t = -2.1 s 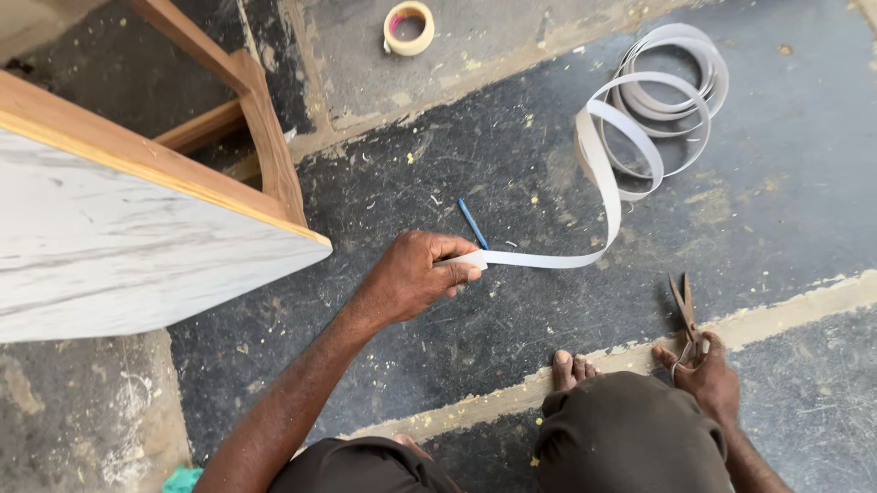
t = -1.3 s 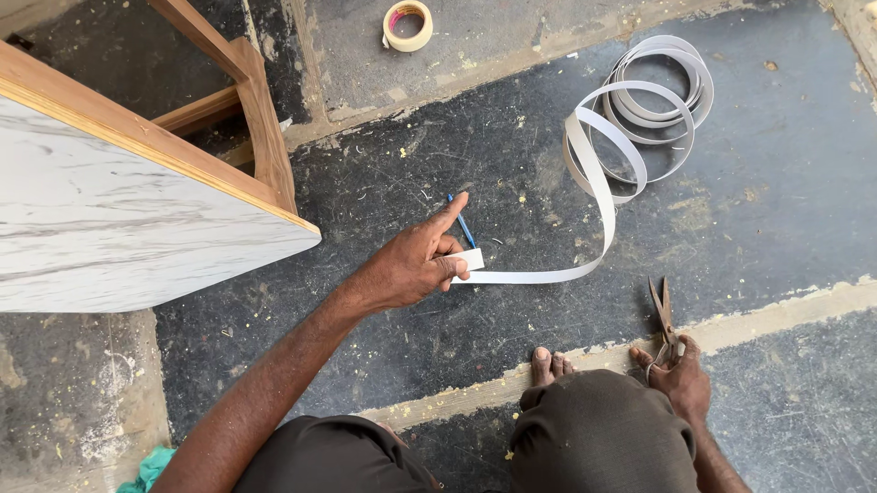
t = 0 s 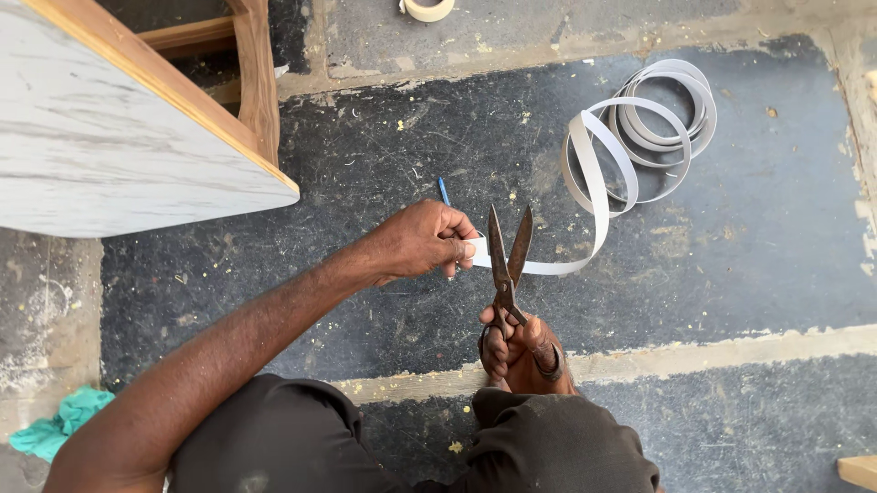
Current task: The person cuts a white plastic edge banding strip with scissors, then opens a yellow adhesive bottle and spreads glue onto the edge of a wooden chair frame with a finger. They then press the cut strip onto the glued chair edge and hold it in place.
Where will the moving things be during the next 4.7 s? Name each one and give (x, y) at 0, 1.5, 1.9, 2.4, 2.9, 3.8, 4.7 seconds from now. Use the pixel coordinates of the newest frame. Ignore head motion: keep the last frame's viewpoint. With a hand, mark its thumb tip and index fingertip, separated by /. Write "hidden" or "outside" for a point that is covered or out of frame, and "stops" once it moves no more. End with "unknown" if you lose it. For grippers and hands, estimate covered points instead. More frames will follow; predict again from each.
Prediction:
metal scissors: (506, 290) (496, 286) (494, 289) (492, 283) (492, 280) (537, 262) (520, 274)
coiled white edge banding strip: (636, 153) (623, 145) (621, 148) (615, 143) (611, 139) (609, 127) (592, 126)
short white edge banding piece: (477, 251) (481, 244) (479, 248) (478, 242) (478, 239) (471, 231) (461, 225)
left hand: (472, 250)/(471, 253) (475, 245)/(475, 248) (475, 250)/(472, 253) (473, 243)/(472, 247) (471, 241)/(471, 244) (468, 232)/(465, 237) (456, 225)/(456, 213)
right hand: (542, 321)/(489, 317) (507, 311)/(482, 311) (503, 312)/(480, 315) (501, 311)/(480, 313) (490, 310)/(480, 309) (518, 286)/(511, 283) (510, 311)/(498, 307)

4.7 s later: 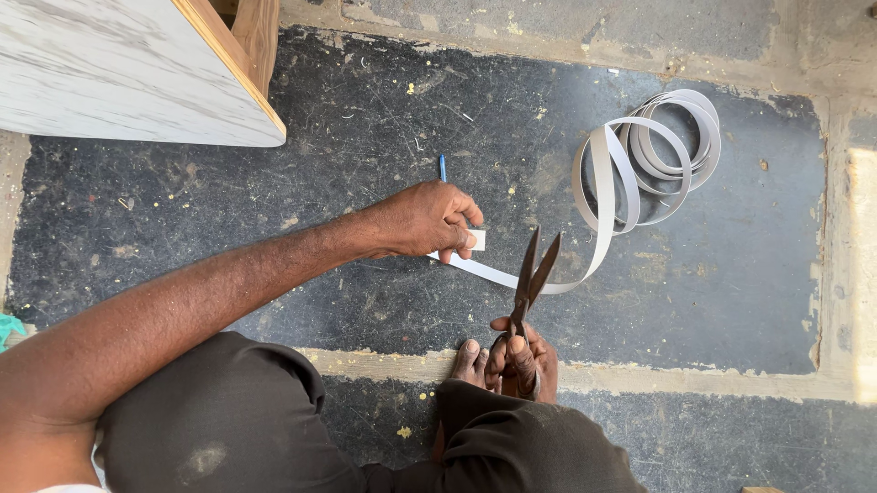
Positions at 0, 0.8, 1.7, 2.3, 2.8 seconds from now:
metal scissors: (522, 301) (494, 295) (490, 293) (491, 285) (492, 285)
left hand: (472, 240)/(471, 224) (483, 247)/(478, 251) (482, 243)/(476, 250) (482, 236)/(478, 243) (482, 236)/(476, 242)
right hand: (508, 340)/(490, 328) (494, 330)/(473, 321) (489, 324)/(472, 318) (480, 315)/(471, 314) (475, 313)/(470, 313)

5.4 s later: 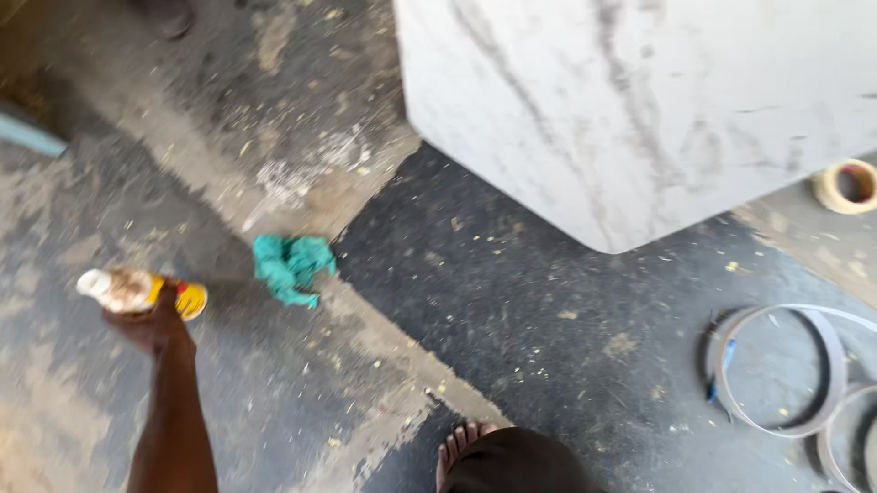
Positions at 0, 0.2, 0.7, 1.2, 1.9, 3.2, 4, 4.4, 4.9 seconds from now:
yellow adhesive bottle: (141, 293) (204, 237) hidden hidden hidden hidden hidden hidden hidden
left hand: (174, 263)/(100, 261) (247, 238)/(184, 209) unknown
right hand: (754, 464)/(779, 446) (817, 422)/(831, 392) unknown

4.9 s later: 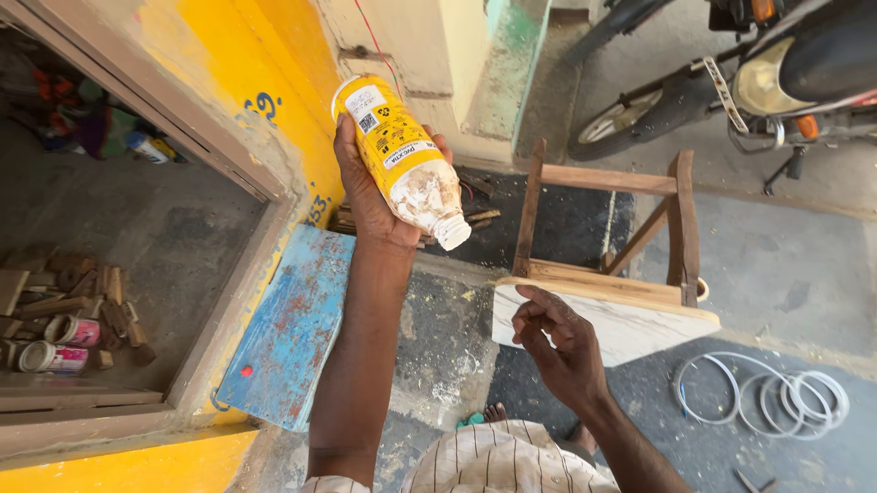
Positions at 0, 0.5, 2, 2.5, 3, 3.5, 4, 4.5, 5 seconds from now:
yellow adhesive bottle: (399, 157) (320, 29) (427, 207) (409, 223) (408, 220) (426, 133) (382, 5) outside (403, 3)
left hand: (337, 119)/(396, 106) outside (365, 192)/(407, 161) (353, 206)/(408, 190) (363, 196)/(396, 186) (362, 102)/(407, 79) outside outside outside
right hand: (521, 327)/(520, 288) (522, 298)/(522, 267) (612, 392)/(611, 371) (611, 396)/(612, 369) (540, 403)/(548, 378) (480, 316)/(493, 279) (461, 248)/(474, 201) (448, 236)/(459, 183) (468, 214)/(463, 142)

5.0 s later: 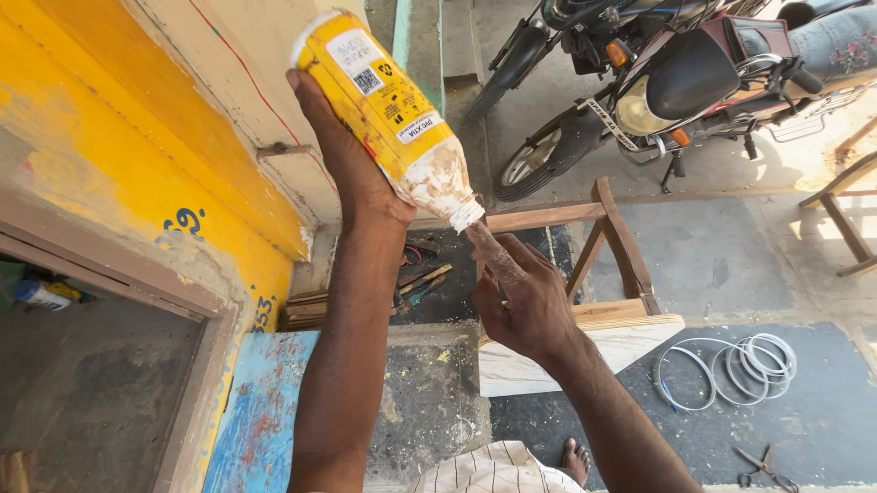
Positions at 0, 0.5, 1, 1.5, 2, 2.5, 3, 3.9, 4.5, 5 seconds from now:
yellow adhesive bottle: (386, 116) (428, 160) (414, 198) (376, 274) (370, 291) (372, 291) (375, 290) (385, 291) stops
left hand: (288, 87)/(339, 40) (350, 130)/(400, 104) (342, 179)/(379, 149) (313, 266)/(348, 243) (312, 280)/(345, 262) (313, 278)/(344, 263) (320, 274)/(352, 258) (332, 267)/(372, 256) stops
right hand: (489, 280)/(475, 220) (467, 290)/(453, 287) (492, 340)/(481, 288) (534, 374)/(510, 338) (537, 364)/(516, 331) (526, 384)/(507, 341) (516, 382)/(505, 343) (526, 368)/(518, 326) (518, 364)/(505, 325) (528, 381)/(522, 338)

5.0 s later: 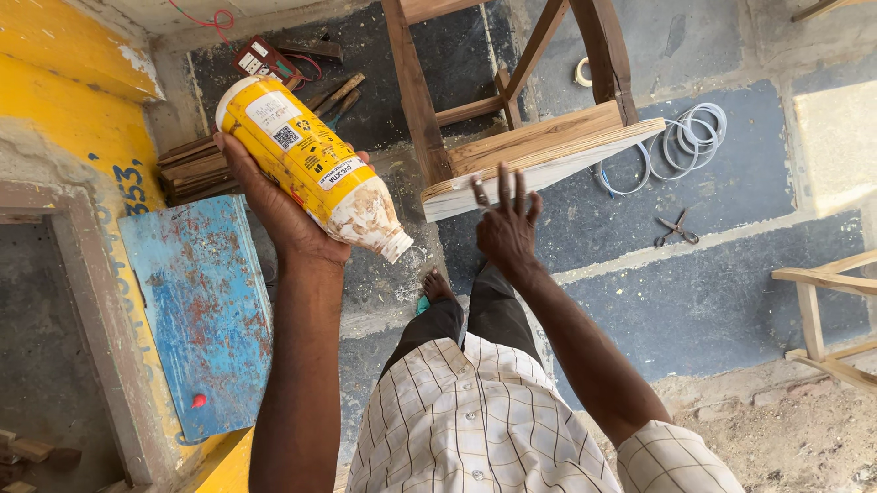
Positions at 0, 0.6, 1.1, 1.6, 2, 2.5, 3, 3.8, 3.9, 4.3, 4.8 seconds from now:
yellow adhesive bottle: (310, 166) (349, 124) (394, 125) (382, 141) (361, 163) (381, 134) (423, 131) (380, 160) (376, 161) (375, 160) (367, 155)
left hand: (213, 152)/(269, 107) (271, 106)/(302, 74) (319, 92)/(348, 65) (311, 126)/(343, 98) (293, 152)/(323, 124) (315, 133)/(352, 102) (365, 110)/(389, 98) (319, 145)/(349, 123) (315, 148)/(344, 125) (318, 147)/(345, 125) (303, 141)/(336, 117)
right hand: (493, 217)/(483, 171) (466, 258)/(447, 211) (449, 256)/(432, 228) (522, 228)/(509, 184) (537, 202)/(522, 164) (471, 218)/(465, 196) (505, 215)/(492, 205) (547, 194)/(541, 155) (529, 209)/(525, 185) (498, 217)/(495, 200) (489, 209)/(486, 209)

